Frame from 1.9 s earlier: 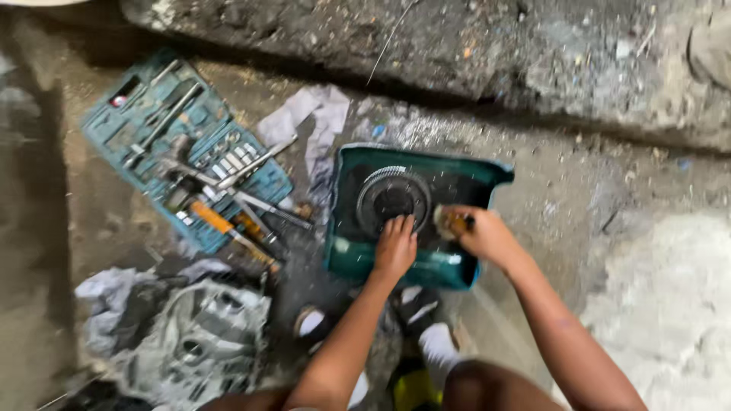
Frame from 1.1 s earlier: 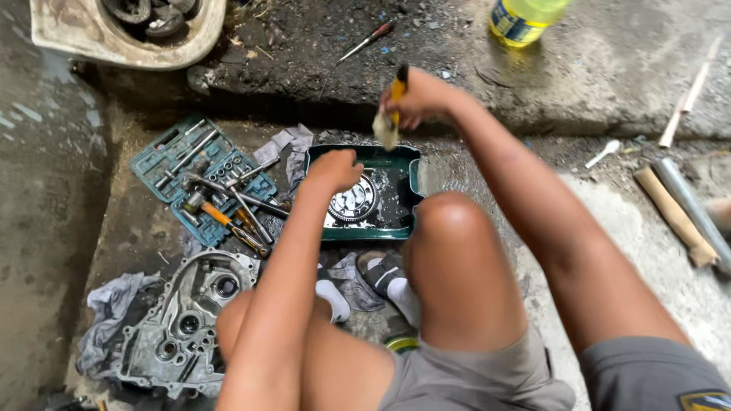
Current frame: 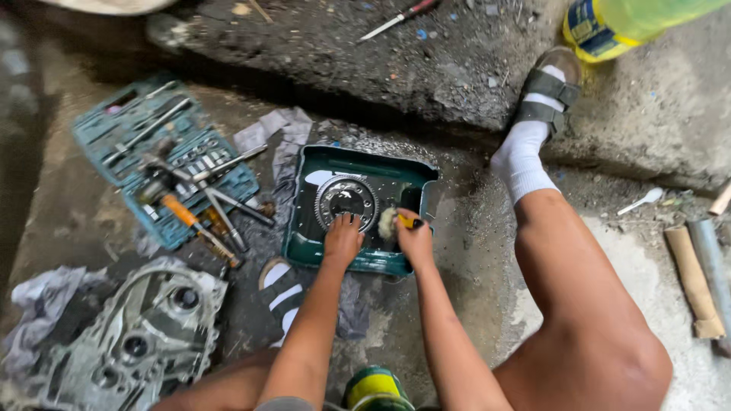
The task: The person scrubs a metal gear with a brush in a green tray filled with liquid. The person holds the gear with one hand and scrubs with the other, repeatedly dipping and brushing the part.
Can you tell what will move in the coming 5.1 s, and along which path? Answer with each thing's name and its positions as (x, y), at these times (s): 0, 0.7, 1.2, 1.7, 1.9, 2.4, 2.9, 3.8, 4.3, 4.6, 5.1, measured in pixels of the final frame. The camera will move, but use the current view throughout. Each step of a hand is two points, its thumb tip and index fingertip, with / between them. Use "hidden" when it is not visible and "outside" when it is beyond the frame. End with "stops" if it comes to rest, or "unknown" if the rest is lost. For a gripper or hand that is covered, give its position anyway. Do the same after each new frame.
round metal gear: (346, 204) (345, 205) (343, 221) (353, 226) (348, 216) (354, 217) (350, 216) (355, 232) stops
yellow-handled paintbrush: (400, 223) (413, 217) (402, 215) (398, 236) (409, 217) (399, 222) (402, 219) (418, 225) (409, 219) (422, 221) (415, 217)
left hand: (365, 233)/(359, 212) (363, 196)/(348, 203) (336, 212)/(350, 229) (340, 217)/(354, 207) (343, 208)/(361, 199) (351, 207)/(364, 197) (352, 211)/(363, 200) (346, 212)/(359, 217) (370, 203)/(379, 208) (360, 204)/(370, 212) (355, 202)/(366, 206)
right hand: (395, 216)/(399, 207) (409, 211)/(418, 201) (393, 205)/(400, 195) (389, 232)/(392, 220) (397, 220)/(400, 208) (396, 222)/(397, 209) (389, 223)/(391, 211) (406, 224)/(409, 214) stops

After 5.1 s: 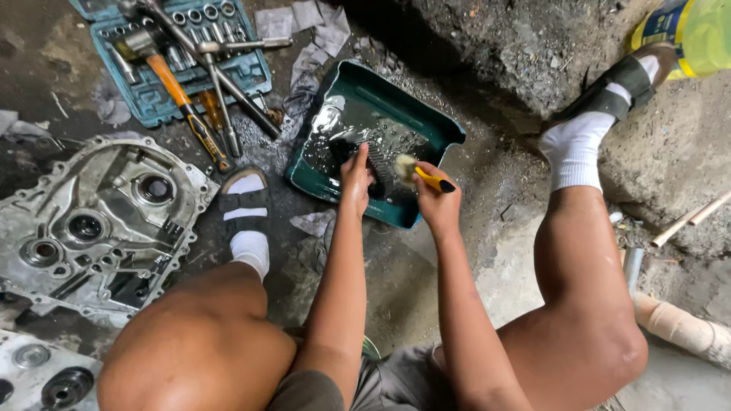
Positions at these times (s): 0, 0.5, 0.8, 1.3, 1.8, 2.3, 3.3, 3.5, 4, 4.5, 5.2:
round metal gear: (359, 166) (351, 161) (353, 163) (353, 162) (348, 158) (351, 156) (351, 151) (340, 152) (344, 148) (343, 138) (349, 140)
yellow-handled paintbrush: (424, 175) (407, 183) (408, 171) (411, 166) (404, 174) (425, 178) (398, 167) (393, 177) (401, 175) (392, 181) (382, 154)
left hand: (365, 140)/(373, 148) (360, 159)/(364, 155) (353, 153)/(363, 153) (353, 154)/(362, 152) (349, 151)/(360, 151) (362, 156)/(365, 150) (345, 137)/(356, 143) (328, 134)/(344, 141) (336, 126)/(350, 134) (345, 110)/(347, 125) (341, 118)/(356, 132)
right hand: (411, 179)/(414, 167) (395, 183)/(400, 169) (393, 174)/(399, 165) (398, 169)/(403, 164) (400, 169)/(406, 165) (409, 171)/(414, 166) (395, 164)/(401, 153) (390, 178)/(398, 158) (393, 167)/(402, 157) (376, 180)/(379, 168) (370, 164)/(372, 157)

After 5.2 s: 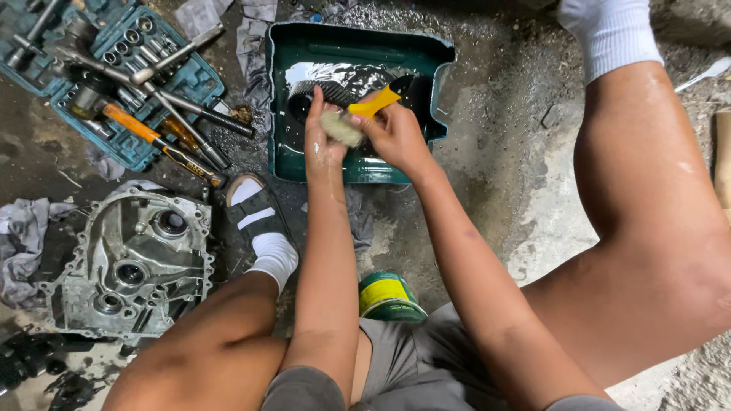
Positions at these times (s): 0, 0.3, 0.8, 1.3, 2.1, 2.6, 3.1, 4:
round metal gear: (331, 105) (330, 104) (327, 105) (324, 103) (328, 113) (331, 118) (331, 121) (342, 121)
yellow-handled paintbrush: (363, 110) (369, 115) (381, 156) (385, 135) (363, 120) (348, 134) (368, 108) (399, 125)
left hand: (312, 85)/(336, 93) (307, 85)/(323, 96) (300, 77)/(321, 87) (292, 76)/(318, 83) (295, 102)/(323, 101) (296, 118)/(332, 106) (316, 107)/(342, 93) (325, 110)/(351, 105)
right hand: (354, 127)/(355, 117) (357, 128)/(355, 119) (369, 165)/(369, 158) (374, 147)/(376, 140) (351, 127)/(357, 119) (349, 138)/(355, 132) (362, 116)/(362, 98) (391, 123)/(395, 106)

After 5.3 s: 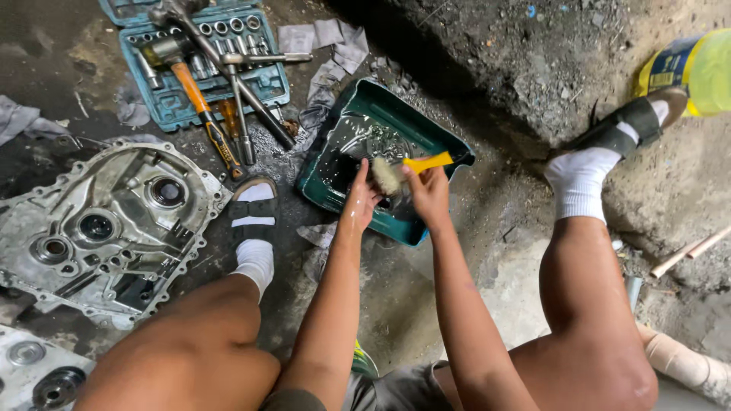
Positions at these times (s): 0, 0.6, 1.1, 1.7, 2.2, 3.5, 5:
yellow-handled paintbrush: (413, 167) (418, 160) (433, 160) (439, 171) (422, 174) (408, 174) (418, 162)
left hand: (362, 156)/(384, 162) (368, 150)/(385, 161) (368, 155)/(382, 160) (356, 153)/(376, 159) (349, 151)/(366, 155) (363, 164)/(379, 163) (386, 163)/(403, 160)
right hand: (413, 165)/(421, 157) (413, 157)/(423, 150) (422, 160)/(430, 157) (423, 167)/(429, 164) (416, 169)/(423, 166) (402, 177)/(408, 169) (412, 163)/(419, 161)

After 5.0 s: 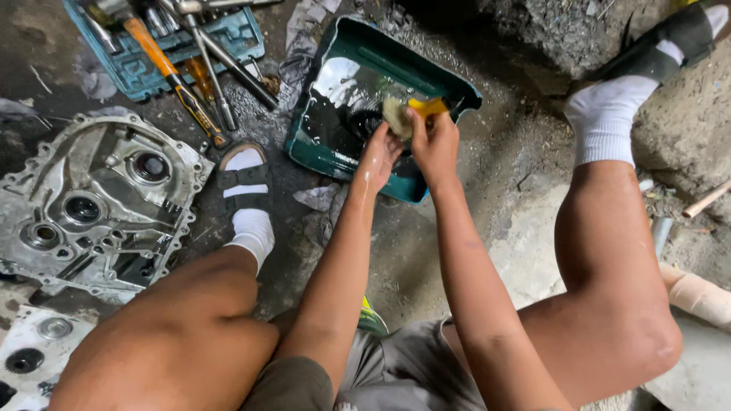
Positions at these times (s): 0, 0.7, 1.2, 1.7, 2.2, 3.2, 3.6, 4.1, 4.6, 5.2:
round metal gear: (378, 129) (380, 131) (390, 135) (393, 140) (387, 142) (378, 136) (373, 129) (366, 135) (366, 138) (367, 131)
yellow-handled paintbrush: (418, 111) (425, 102) (441, 101) (441, 120) (435, 119) (440, 122) (456, 119) (402, 149) (396, 150) (411, 123)
left hand: (383, 115)/(402, 109) (389, 119)/(404, 120) (395, 126)/(403, 126) (387, 126)/(397, 125) (380, 122)/(387, 128) (377, 125)/(383, 127) (368, 123)/(382, 128) (355, 123)/(382, 133) (355, 128)/(378, 134) (359, 121)/(374, 120)
right hand: (411, 112)/(420, 109) (414, 106)/(426, 106) (430, 103)/(440, 103) (435, 118)/(447, 108) (428, 119)/(436, 112) (430, 121)/(441, 121) (445, 111)/(453, 113) (396, 147)/(403, 141) (391, 154)/(395, 134) (409, 123)/(420, 118)

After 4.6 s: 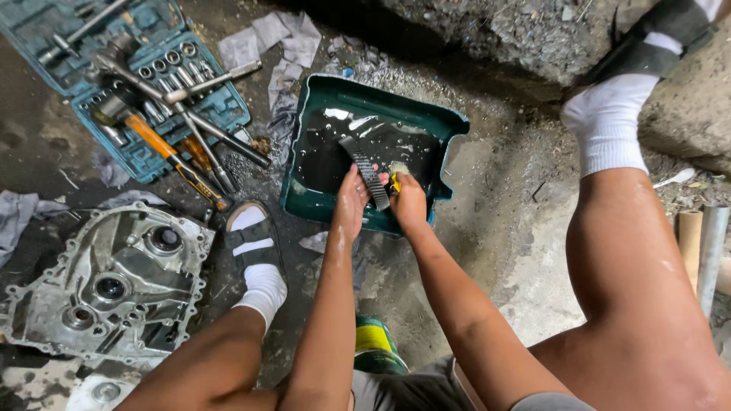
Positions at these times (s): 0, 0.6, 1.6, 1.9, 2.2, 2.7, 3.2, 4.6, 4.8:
round metal gear: (364, 174) (364, 168) (368, 167) (374, 170) (372, 168) (373, 168) (381, 169) (372, 171) (368, 178)
yellow-handled paintbrush: (397, 179) (403, 156) (424, 144) (438, 141) (437, 145) (438, 142) (448, 131) (460, 156) (446, 157)
left hand: (352, 167)/(377, 167) (354, 160)/(370, 155) (380, 161)/(392, 152) (383, 166)/(390, 158) (382, 167)/(388, 160) (384, 166)/(392, 160) (390, 166)/(395, 160) (370, 160)/(383, 161) (360, 160)/(378, 161)
right hand: (393, 184)/(394, 164) (400, 157)/(411, 149) (410, 142)/(418, 139) (425, 136)/(435, 133) (426, 140)/(435, 133) (430, 140)/(439, 134) (429, 132)/(441, 127) (450, 153)/(459, 148) (436, 155)/(443, 150)

